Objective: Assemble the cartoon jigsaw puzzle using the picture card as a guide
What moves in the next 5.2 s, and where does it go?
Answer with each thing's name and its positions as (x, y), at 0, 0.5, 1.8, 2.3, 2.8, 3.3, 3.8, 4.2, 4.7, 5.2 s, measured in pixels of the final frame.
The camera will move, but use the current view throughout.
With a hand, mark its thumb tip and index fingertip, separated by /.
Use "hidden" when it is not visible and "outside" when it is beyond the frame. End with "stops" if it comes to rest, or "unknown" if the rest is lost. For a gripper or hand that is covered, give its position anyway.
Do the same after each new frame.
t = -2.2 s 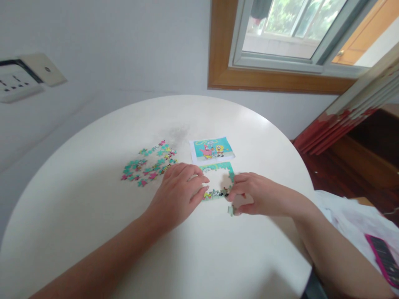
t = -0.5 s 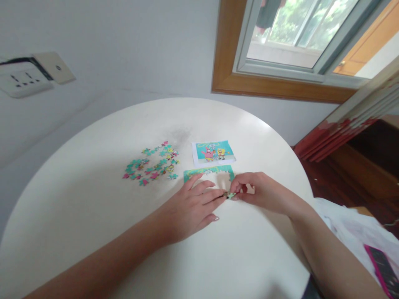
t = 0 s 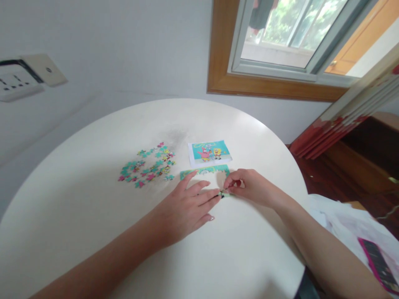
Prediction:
left hand: (214, 216)/(221, 199) (213, 216)/(221, 199) (212, 213)/(221, 199) (212, 214)/(220, 200) (211, 214)/(220, 200) (212, 212)/(221, 197) (219, 219)/(226, 199) (218, 221)/(226, 199) (218, 219)/(225, 199) (222, 215)/(226, 197)
right hand: (230, 189)/(225, 191) (228, 191)/(225, 191) (236, 191)/(232, 191) (234, 192)/(229, 194) (229, 197)/(224, 194) (229, 197)/(224, 195) (235, 191)/(227, 191) (235, 191)/(227, 192) (235, 192)/(227, 192) (241, 178)/(232, 179)

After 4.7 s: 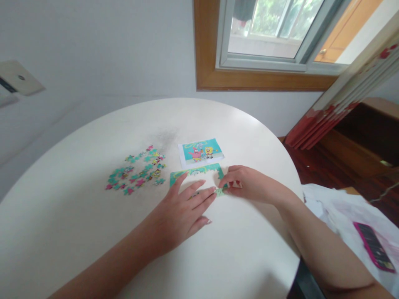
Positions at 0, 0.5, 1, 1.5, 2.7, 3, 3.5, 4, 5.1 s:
left hand: (211, 219)/(218, 198) (214, 215)/(218, 197) (163, 193)/(170, 191) (164, 208)/(173, 198) (169, 208)/(173, 200) (171, 207)/(175, 199) (165, 202)/(172, 195) (167, 201)/(173, 197) (170, 200)/(174, 197)
right hand: (228, 190)/(220, 191) (233, 176)/(224, 177) (228, 195)/(220, 191) (184, 214)/(183, 198) (181, 209)/(184, 202) (180, 210)/(183, 201) (180, 210)/(182, 203) (181, 209)/(183, 203) (182, 212)/(179, 203)

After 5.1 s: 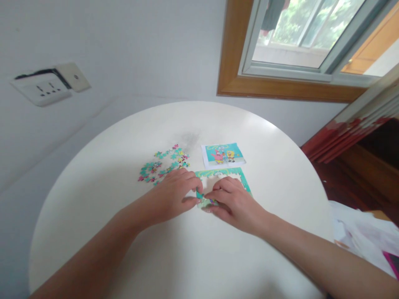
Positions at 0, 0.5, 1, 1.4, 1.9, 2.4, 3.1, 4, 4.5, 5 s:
left hand: (196, 197)/(199, 195) (196, 197)/(200, 195) (199, 199)/(199, 195) (200, 197)/(200, 194) (196, 186)/(200, 182) (194, 206)/(199, 172) (197, 205)/(201, 177) stops
right hand: (208, 210)/(205, 201) (212, 206)/(205, 202) (225, 198)/(213, 194) (245, 187)/(230, 189) (261, 188)/(250, 198) (265, 185)/(256, 187) (257, 197)/(254, 198) (257, 194)/(251, 189) (254, 196)/(248, 181) (252, 196)/(245, 175)

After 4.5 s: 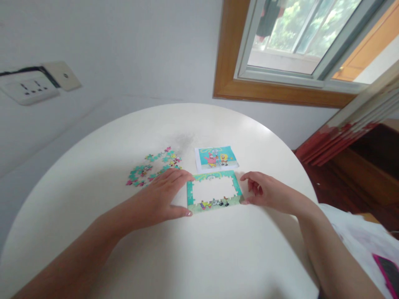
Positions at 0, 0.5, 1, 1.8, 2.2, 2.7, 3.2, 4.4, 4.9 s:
left hand: (188, 210)/(193, 181) (188, 211)/(193, 182) (188, 211)/(193, 182) (188, 211)/(193, 179) (149, 165)/(160, 165) (136, 169)/(139, 162) (151, 168)/(154, 166) (150, 164)/(154, 161) (141, 165)/(142, 165)
right hand: (246, 201)/(241, 185) (243, 201)/(237, 180) (241, 203)/(235, 177) (239, 196)/(235, 176) (238, 188)/(236, 174) (249, 173)/(243, 167) (251, 164)/(245, 162) (247, 166)/(241, 163) (249, 166)/(242, 164)

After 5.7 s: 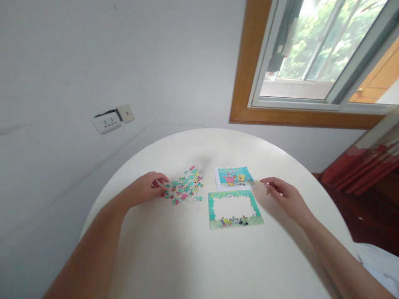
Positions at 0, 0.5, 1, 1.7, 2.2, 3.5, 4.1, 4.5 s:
left hand: (167, 187)/(167, 185) (168, 188)/(171, 185) (180, 197)/(181, 191) (185, 194)/(187, 193) (191, 199)/(193, 196) (179, 174)/(180, 170) (188, 171)/(184, 170) (187, 166)/(184, 172)

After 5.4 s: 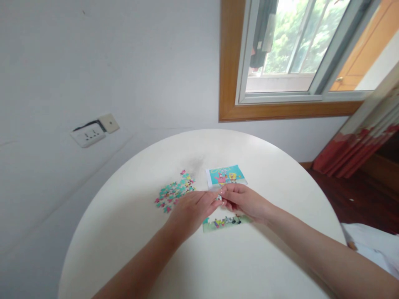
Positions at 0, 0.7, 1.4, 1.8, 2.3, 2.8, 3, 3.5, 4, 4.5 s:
left hand: (218, 203)/(217, 198) (212, 200)/(220, 198) (211, 200)/(221, 198) (211, 201)/(221, 198) (212, 201)/(221, 199) (211, 201)/(219, 199) (211, 201)/(220, 200) (183, 181)/(187, 178) (164, 185)/(170, 183) (185, 205)/(187, 200)
right hand: (218, 190)/(225, 201) (222, 196)/(226, 198) (228, 207)/(221, 204) (229, 208)/(222, 204) (232, 205)/(223, 203) (237, 199)/(222, 196) (237, 201)/(223, 199) (241, 185)/(230, 183) (244, 182)/(235, 180) (244, 183)/(235, 181)

